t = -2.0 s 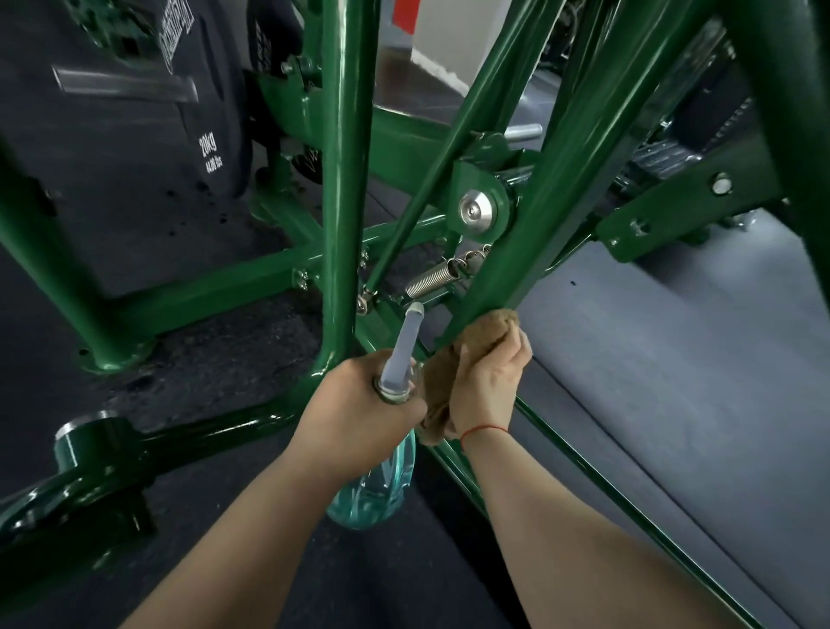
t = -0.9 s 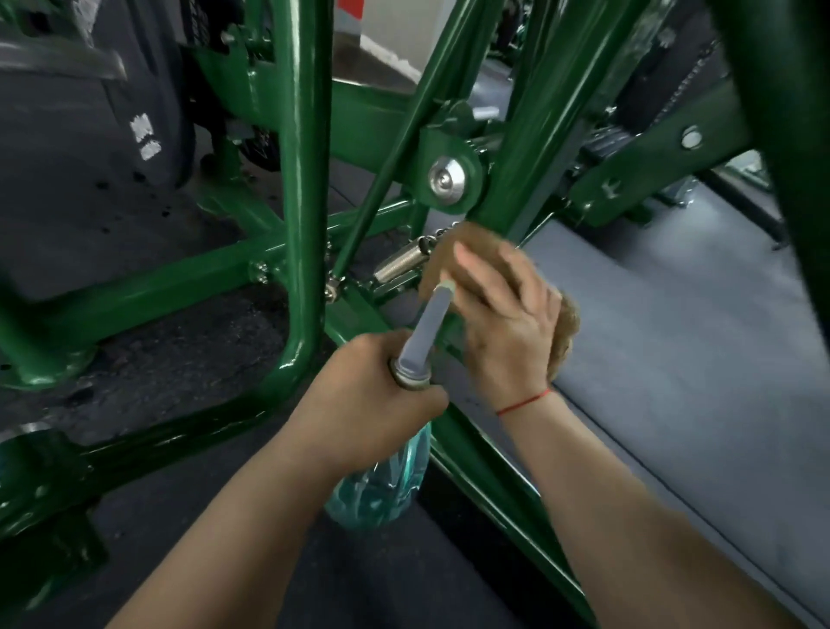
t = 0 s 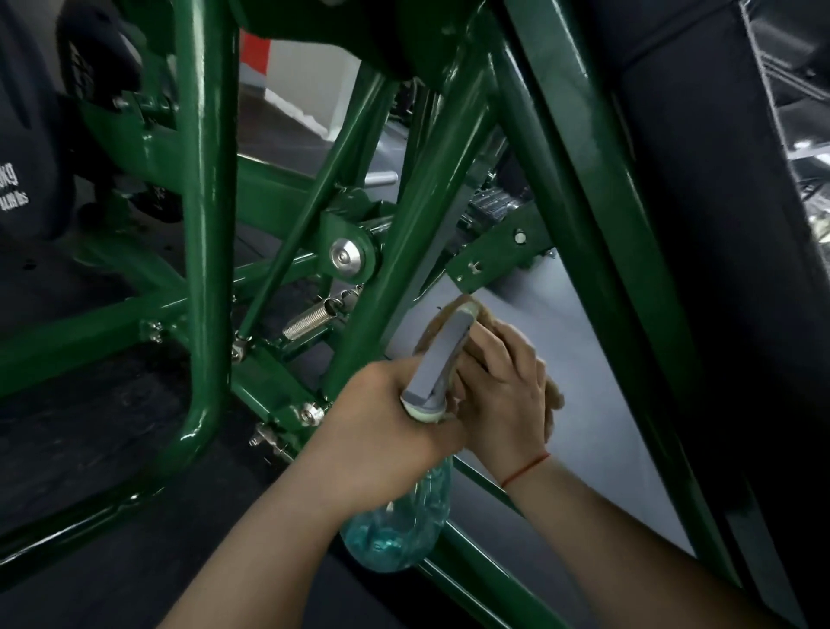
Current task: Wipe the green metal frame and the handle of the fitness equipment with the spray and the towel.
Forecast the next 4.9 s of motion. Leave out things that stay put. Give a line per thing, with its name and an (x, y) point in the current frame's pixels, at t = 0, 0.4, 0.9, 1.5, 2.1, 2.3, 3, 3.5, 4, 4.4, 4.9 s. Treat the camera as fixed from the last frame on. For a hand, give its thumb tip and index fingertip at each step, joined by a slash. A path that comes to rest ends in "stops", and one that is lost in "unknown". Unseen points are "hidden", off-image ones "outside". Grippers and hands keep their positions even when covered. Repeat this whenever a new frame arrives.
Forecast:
teal spray bottle: (407, 480) (420, 461) (378, 483) (343, 486) (367, 457) (360, 452) (314, 420) (305, 397) (262, 395) (254, 439) (242, 507)
brown towel: (482, 357) (507, 331) (483, 311) (430, 378) (464, 344) (456, 367) (468, 130) (447, 136) (433, 127) (423, 115) (376, 284)
left hand: (460, 427)/(440, 420) (474, 397)/(460, 389) (429, 406)/(418, 406) (406, 410)/(406, 395) (414, 386)/(421, 373) (407, 382)/(414, 367) (359, 351)/(340, 342) (349, 325)/(339, 312) (319, 315)/(322, 293) (305, 360)/(288, 356) (285, 433)/(276, 426)
right hand: (458, 383)/(447, 339) (471, 372)/(465, 314) (450, 321)/(434, 267) (451, 370)/(448, 318) (487, 299)/(494, 280) (472, 318)/(463, 307) (458, 147)/(443, 78) (455, 149)/(473, 63) (454, 124)/(454, 24) (424, 173)/(432, 61) (379, 315)/(376, 263)

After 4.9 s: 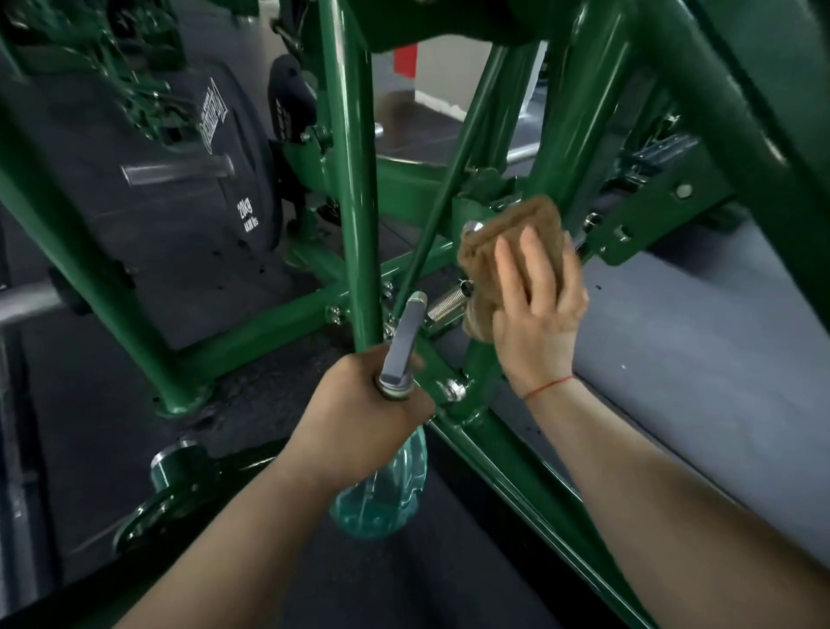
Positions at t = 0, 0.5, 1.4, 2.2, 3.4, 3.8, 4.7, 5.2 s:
teal spray bottle: (386, 454) (417, 475) (380, 527) (370, 550) (397, 554) (470, 578) outside hidden
brown towel: (510, 259) (537, 344) (474, 416) (456, 458) (488, 473) (594, 594) (520, 592) hidden
left hand: (421, 397)/(413, 390) (442, 430)/(430, 432) (403, 470)/(407, 449) (397, 493)/(399, 477) (425, 502)/(426, 486) (505, 536)/(504, 519) (459, 554)/(445, 518) unknown
right hand: (514, 291)/(507, 237) (556, 328)/(577, 293) (495, 393)/(472, 398) (441, 463)/(408, 434) (449, 438)/(472, 452) (537, 554)/(565, 541) (433, 534)/(438, 506) unknown

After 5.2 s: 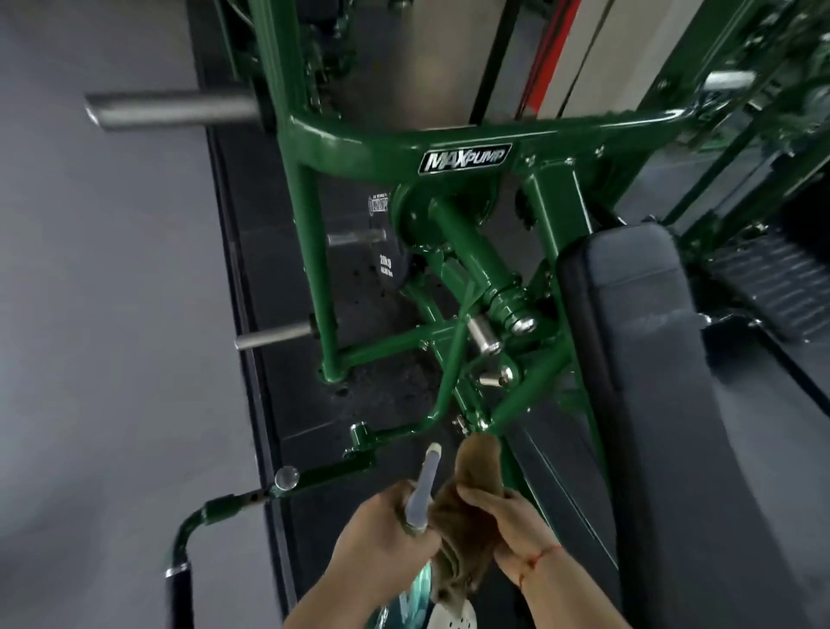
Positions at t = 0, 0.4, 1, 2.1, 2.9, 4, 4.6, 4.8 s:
teal spray bottle: (412, 564) outside outside hidden outside outside outside (1, 67)
brown towel: (467, 519) (480, 524) (420, 546) outside (92, 165) (161, 90) (217, 86) (179, 91)
left hand: (443, 522)/(435, 515) (404, 606)/(415, 569) outside unknown
right hand: (446, 502)/(465, 500) (457, 522)/(473, 468) outside/(410, 493) outside (91, 108)/(137, 137) (148, 75)/(175, 67) (209, 77)/(237, 65) (166, 73)/(211, 87)

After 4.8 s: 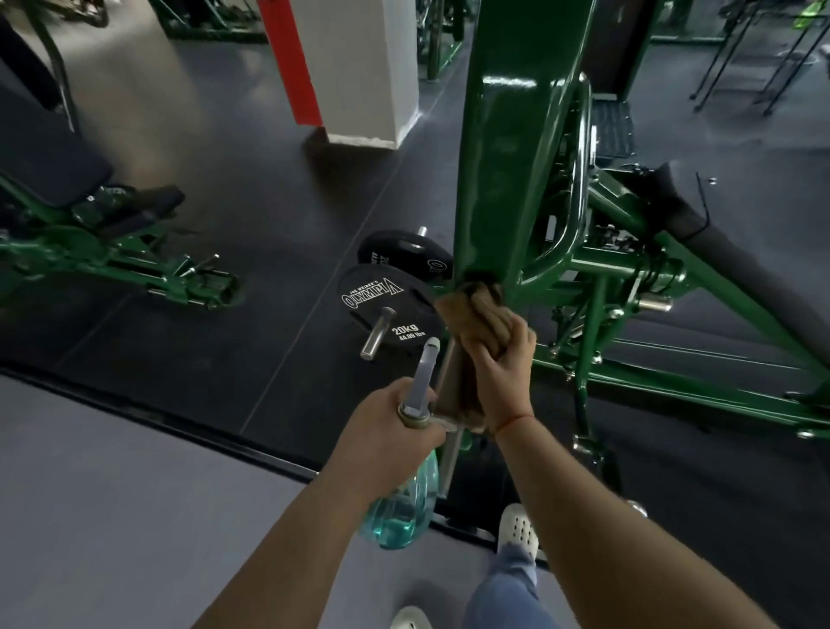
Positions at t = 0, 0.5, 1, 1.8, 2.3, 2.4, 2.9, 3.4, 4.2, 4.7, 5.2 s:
teal spray bottle: (405, 473) (415, 460) (416, 485) (409, 329) (465, 77) (479, 18) outside outside outside outside outside
brown towel: (477, 340) (472, 344) (442, 363) (560, 252) outside outside outside outside outside outside outside
left hand: (439, 426)/(437, 407) (452, 418)/(452, 400) (443, 441)/(446, 434) (475, 282)/(465, 277) outside outside outside outside outside outside outside
right hand: (466, 337)/(487, 313) (488, 330)/(456, 339) (452, 336)/(430, 361) (603, 199)/(574, 212) (558, 11)/outside outside outside outside outside outside outside

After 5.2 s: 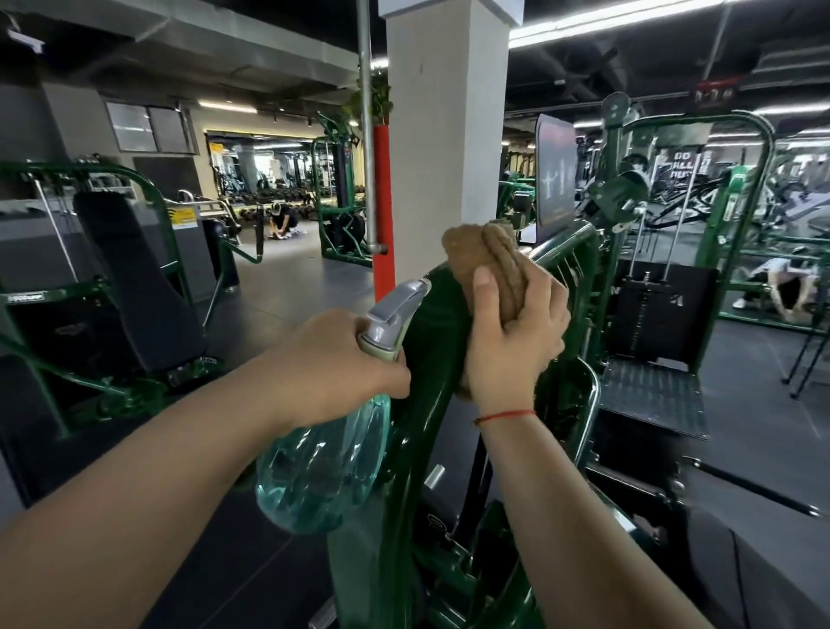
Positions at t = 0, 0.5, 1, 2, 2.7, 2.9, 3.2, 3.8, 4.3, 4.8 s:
teal spray bottle: (335, 431) (335, 427) (332, 435) (326, 441) (180, 543) (224, 514) (243, 467) (187, 509) outside outside
brown towel: (490, 285) (546, 282) (517, 322) (495, 405) (404, 409) (435, 312) (456, 245) (421, 266) (364, 400) (370, 491)
left hand: (422, 388)/(410, 374) (414, 379)/(402, 372) (404, 380)/(391, 376) (383, 394)/(377, 390) (259, 486)/(227, 497) (289, 461)/(264, 466) (309, 424)/(327, 394) (241, 466)/(263, 450) (109, 558)/(107, 552) (107, 622)/(110, 611)
right hand: (487, 276)/(504, 261) (547, 266)/(565, 271) (519, 310)/(479, 297) (505, 339)/(495, 357) (362, 418)/(367, 359) (391, 298)/(410, 258) (432, 238)/(445, 238) (366, 318)/(391, 300) (294, 459)/(326, 449) (347, 499)/(320, 442)

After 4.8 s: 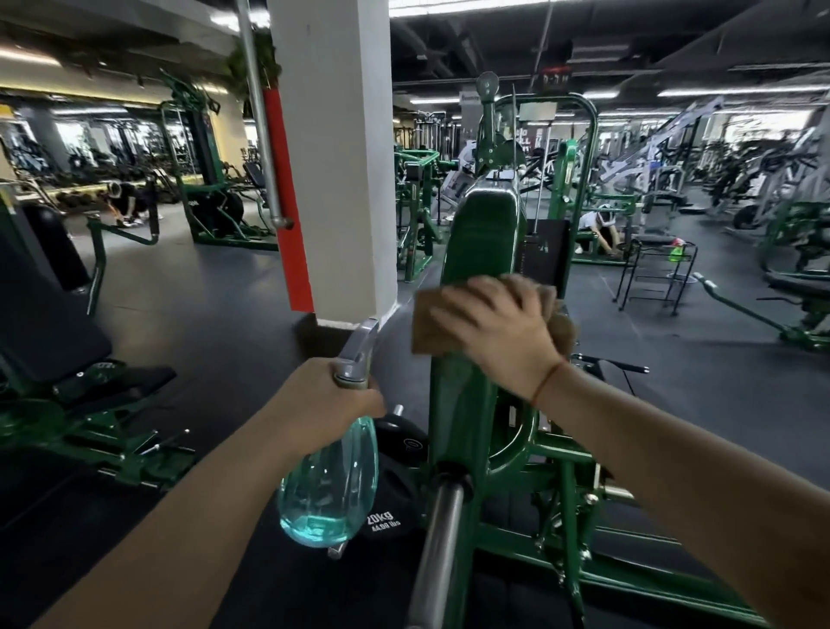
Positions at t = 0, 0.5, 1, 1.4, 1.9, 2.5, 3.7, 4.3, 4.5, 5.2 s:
teal spray bottle: (333, 460) (376, 477) (375, 529) (392, 504) (407, 430) (389, 467) (418, 591) (515, 554) (533, 548) (532, 484)
brown towel: (490, 322) (482, 356) (479, 466) (476, 362) (499, 198) (492, 254) (500, 484) (573, 499) (579, 482) (529, 411)
left hand: (386, 403)/(378, 403) (417, 432)/(396, 433) (416, 473)/(408, 469) (429, 454)/(408, 456) (437, 393)/(418, 392) (424, 419)/(411, 416) (463, 527)/(455, 522) (555, 509)/(540, 507) (569, 505)/(547, 503) (533, 470)/(517, 444)
right hand: (473, 333)/(445, 304) (461, 379)/(444, 342) (463, 487)/(434, 467) (471, 371)/(440, 341) (490, 189)/(482, 145) (458, 259)/(464, 228) (476, 507)/(462, 476) (573, 479)/(572, 450) (579, 467)/(579, 440) (517, 420)/(513, 395)

